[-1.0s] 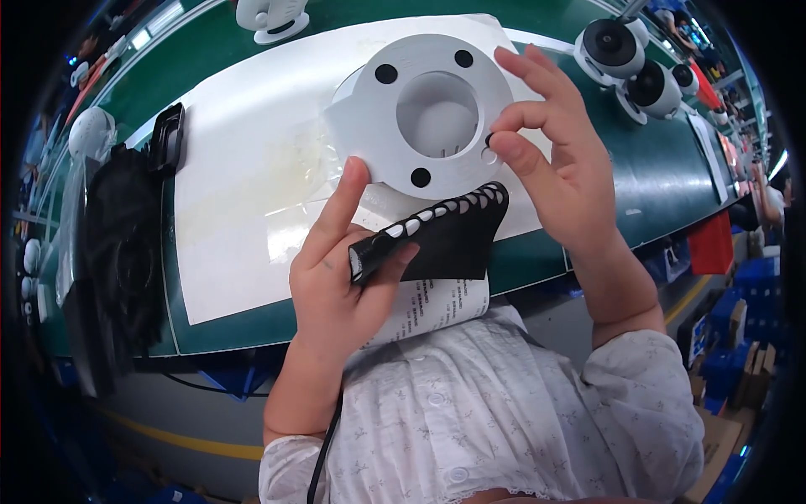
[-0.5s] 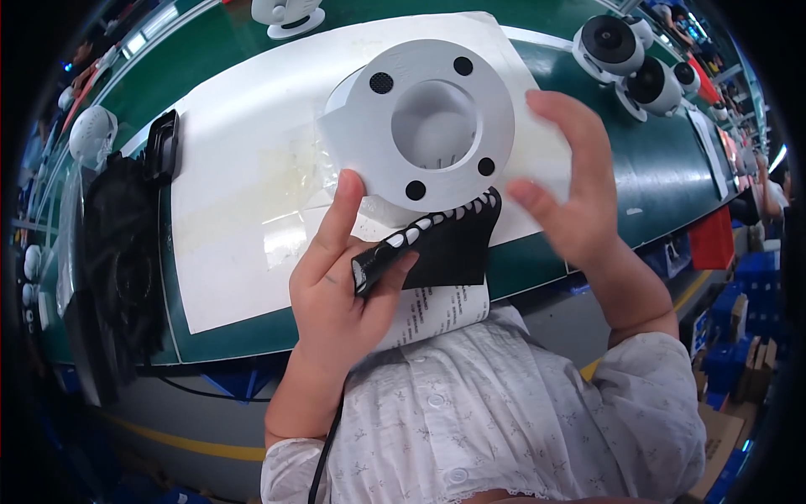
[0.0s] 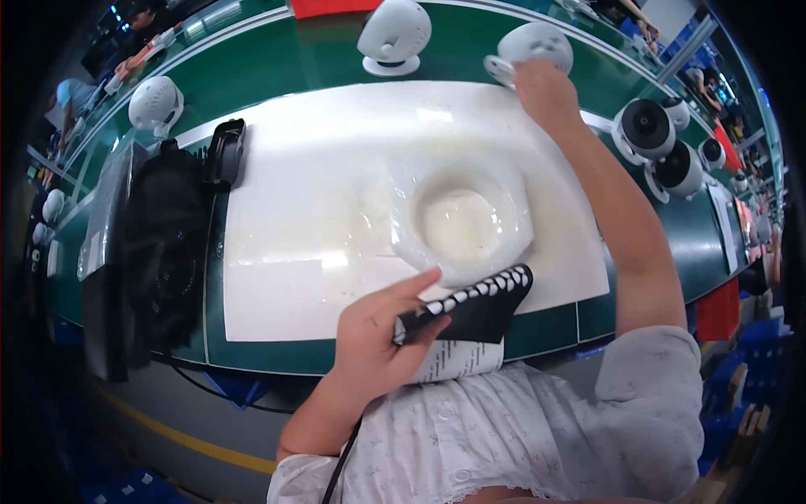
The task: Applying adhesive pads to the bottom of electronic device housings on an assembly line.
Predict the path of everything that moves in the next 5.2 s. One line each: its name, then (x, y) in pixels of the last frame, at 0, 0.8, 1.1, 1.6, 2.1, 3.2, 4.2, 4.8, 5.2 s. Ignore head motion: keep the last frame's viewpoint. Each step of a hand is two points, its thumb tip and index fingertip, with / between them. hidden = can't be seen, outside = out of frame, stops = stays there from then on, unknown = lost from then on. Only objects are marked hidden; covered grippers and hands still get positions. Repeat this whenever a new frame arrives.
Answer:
white round device housing with ring base: (534, 53) (568, 62) (568, 62) (568, 62) (568, 62) (568, 62) hidden hidden hidden
white round device housing with ring base: (394, 35) (429, 28) (455, 24) (483, 181) (483, 214) stops
small black round pad: hidden hidden hidden hidden hidden hidden (543, 123) (513, 91) (473, 169)
left hand: (435, 325)/(424, 304) (441, 319)/(438, 293) (437, 317)/(431, 298) (432, 332)/(421, 312) (432, 324)/(414, 294) (420, 312)/(410, 302) (435, 314)/(436, 296) stops
right hand: (527, 76)/(526, 69) (422, 81)/(428, 57) (454, 58)/(454, 50) (544, 122)/(521, 133) (510, 307)/(521, 276) (528, 267)/(571, 222) (559, 169)/(626, 91) (537, 160)/(575, 66) (507, 172)/(509, 78)

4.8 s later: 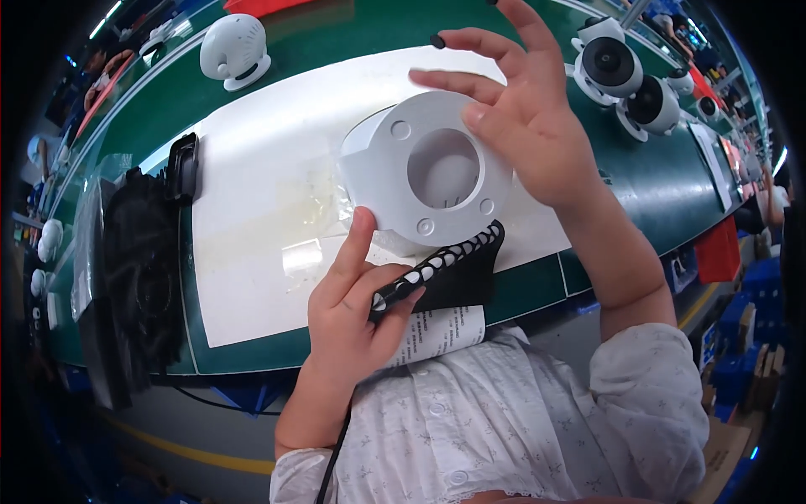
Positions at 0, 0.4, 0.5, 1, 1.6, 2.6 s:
small black round pad: (437, 42) (400, 126) stops
small black round pad: hidden hidden (399, 54) (416, 136) (431, 225) (431, 219)
right hand: (472, 103)/(502, 4) (433, 121)/(416, 24) (424, 129)/(397, 46) (476, 182)/(453, 158) (445, 228)/(442, 220) (508, 200)/(509, 193)

